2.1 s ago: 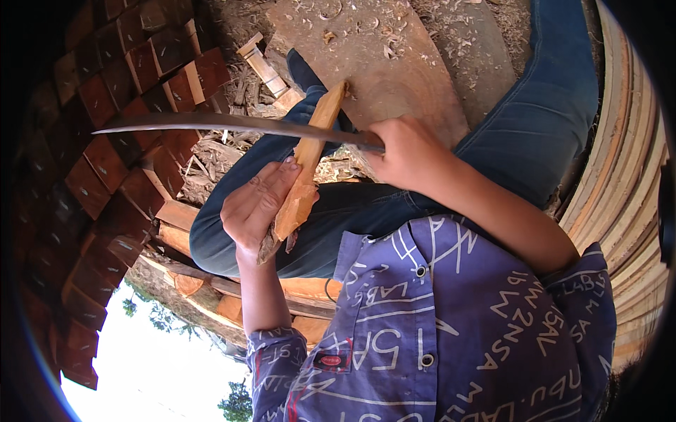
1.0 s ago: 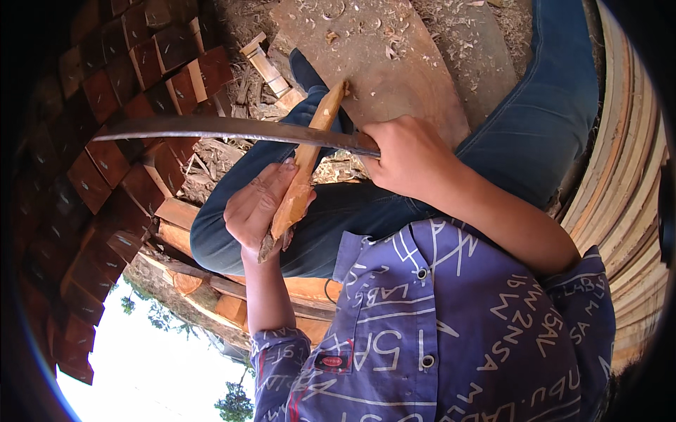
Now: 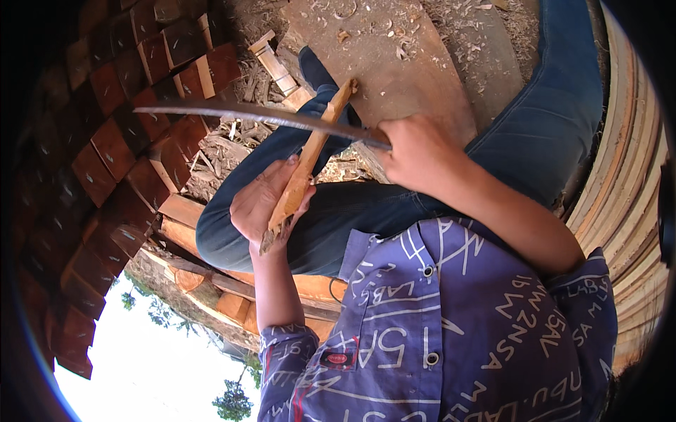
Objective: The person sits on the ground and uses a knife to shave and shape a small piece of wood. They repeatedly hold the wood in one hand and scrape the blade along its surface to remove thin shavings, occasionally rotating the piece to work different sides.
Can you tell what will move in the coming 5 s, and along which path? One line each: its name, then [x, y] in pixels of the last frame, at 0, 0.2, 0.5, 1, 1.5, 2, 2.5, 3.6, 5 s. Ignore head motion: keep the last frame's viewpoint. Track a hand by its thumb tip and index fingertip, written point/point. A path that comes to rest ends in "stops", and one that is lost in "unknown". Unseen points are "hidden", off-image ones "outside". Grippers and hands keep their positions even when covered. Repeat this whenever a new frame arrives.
long machete knife with wooden handle: [280, 117] [288, 108] [290, 104] [276, 142] [281, 121] [342, 87] [465, 32] [530, 46] [524, 47]
small carved piece of wood: [307, 164] [311, 167] [311, 164] [308, 172] [316, 168] [286, 128] [239, 93] [350, 61] [304, 79]
left hand: [318, 181]/[290, 159] [320, 187]/[291, 167] [321, 182]/[293, 161] [323, 186]/[294, 163] [327, 194]/[304, 167] [285, 132]/[269, 123] [206, 83]/[199, 59] [303, 12]/outside [287, 102]/[255, 68]
right hand: [386, 150]/[389, 142] [391, 138]/[394, 133] [388, 137]/[392, 134] [393, 146]/[392, 139] [383, 148]/[390, 142] [432, 134]/[448, 129] [483, 91]/[499, 103] [524, 83]/[521, 80] [522, 77]/[517, 76]

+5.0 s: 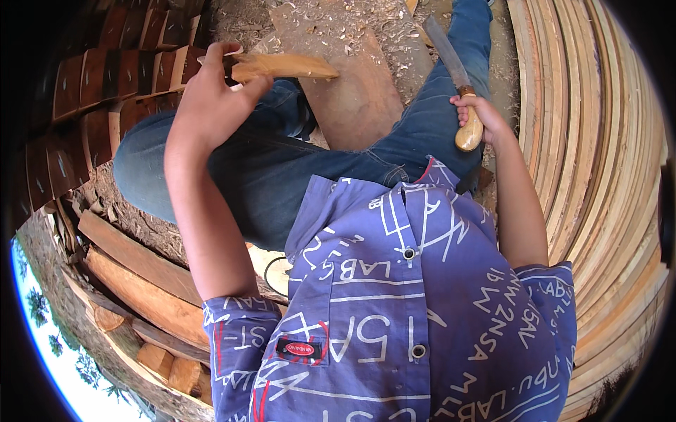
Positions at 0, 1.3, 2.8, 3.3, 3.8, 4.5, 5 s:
long machete knife with wooden handle: [458, 76] [358, 67] [242, 92] [234, 79] [239, 84] [235, 81] [243, 80]
small carved piece of wood: [277, 66] [268, 48] [274, 96] [273, 99] [275, 110] stops
left hand: [258, 80]/[238, 50] [233, 67]/[218, 56] [257, 130]/[248, 121] [257, 129]/[249, 106] [260, 142]/[249, 122] [263, 139]/[254, 118] [266, 141]/[253, 121]
right hand: [455, 101]/[451, 102] [378, 126]/[383, 119] [306, 122]/[333, 130] [311, 110]/[332, 132] [309, 119]/[335, 134] [303, 118]/[331, 130] [309, 115]/[333, 127]

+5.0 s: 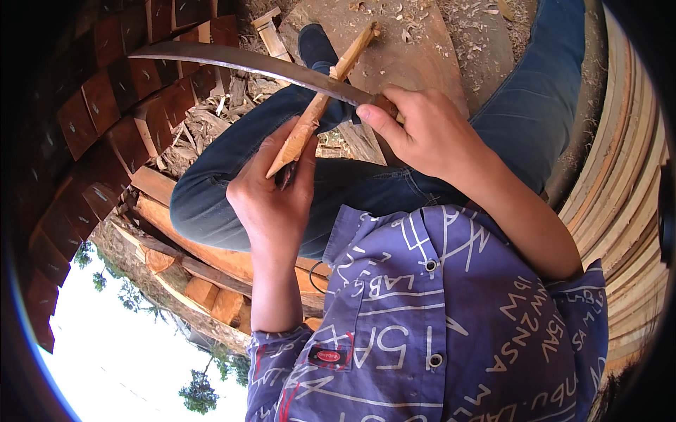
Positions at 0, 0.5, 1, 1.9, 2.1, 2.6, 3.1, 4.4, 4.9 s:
long machete knife with wooden handle: [277, 70] [271, 90] [260, 86] [288, 40] [256, 66] [278, 38] [277, 36] [304, 20] [309, 8]
small carved piece of wood: [319, 103] [316, 103] [312, 99] [310, 91] [301, 94] [304, 92] [305, 89] [313, 94] [314, 91]
left hand: [309, 140]/[294, 119] [309, 139]/[295, 119] [306, 136]/[291, 115] [299, 126]/[281, 114] [292, 121]/[279, 110] [295, 119]/[282, 109] [294, 121]/[281, 110] [301, 132]/[286, 117] [298, 129]/[285, 115]
right hand: [357, 114]/[386, 117] [353, 128]/[387, 127] [351, 119]/[383, 119] [361, 82]/[393, 98] [341, 100]/[371, 102] [363, 80]/[386, 84] [362, 75]/[390, 85] [372, 68]/[401, 80] [373, 59]/[404, 76]

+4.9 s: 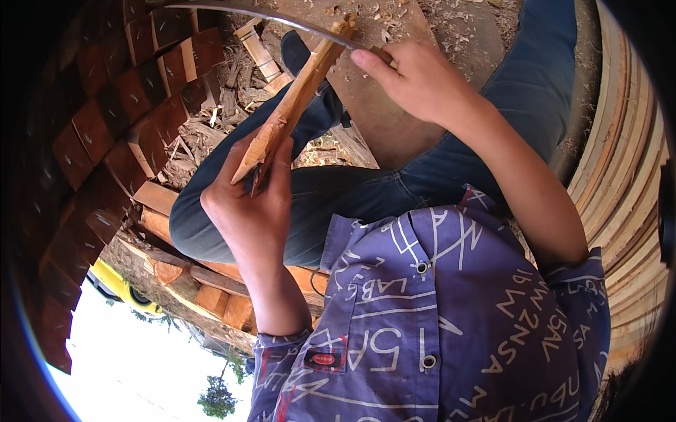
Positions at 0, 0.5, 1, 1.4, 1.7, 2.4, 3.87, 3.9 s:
long machete knife with wooden handle: [283, 18] [267, 46] [287, 37] [415, 15] [468, 41] [478, 30] [299, 10] [303, 14]
small carved piece of wood: [294, 102] [294, 104] [301, 109] [294, 83] [313, 60] [292, 31] [295, 61] [304, 63]
left hand: [281, 143]/[267, 129] [287, 143]/[271, 127] [287, 145]/[271, 130] [277, 117]/[265, 102] [289, 86]/[288, 67] [272, 40]/[261, 26] [321, 52]/[274, 57] [327, 55]/[278, 58]
right hand: [351, 63]/[387, 76] [353, 72]/[388, 78] [377, 69]/[400, 78] [438, 75]/[461, 83] [472, 95]/[484, 103] [487, 75]/[498, 86] [366, 71]/[379, 74] [368, 71]/[380, 73]

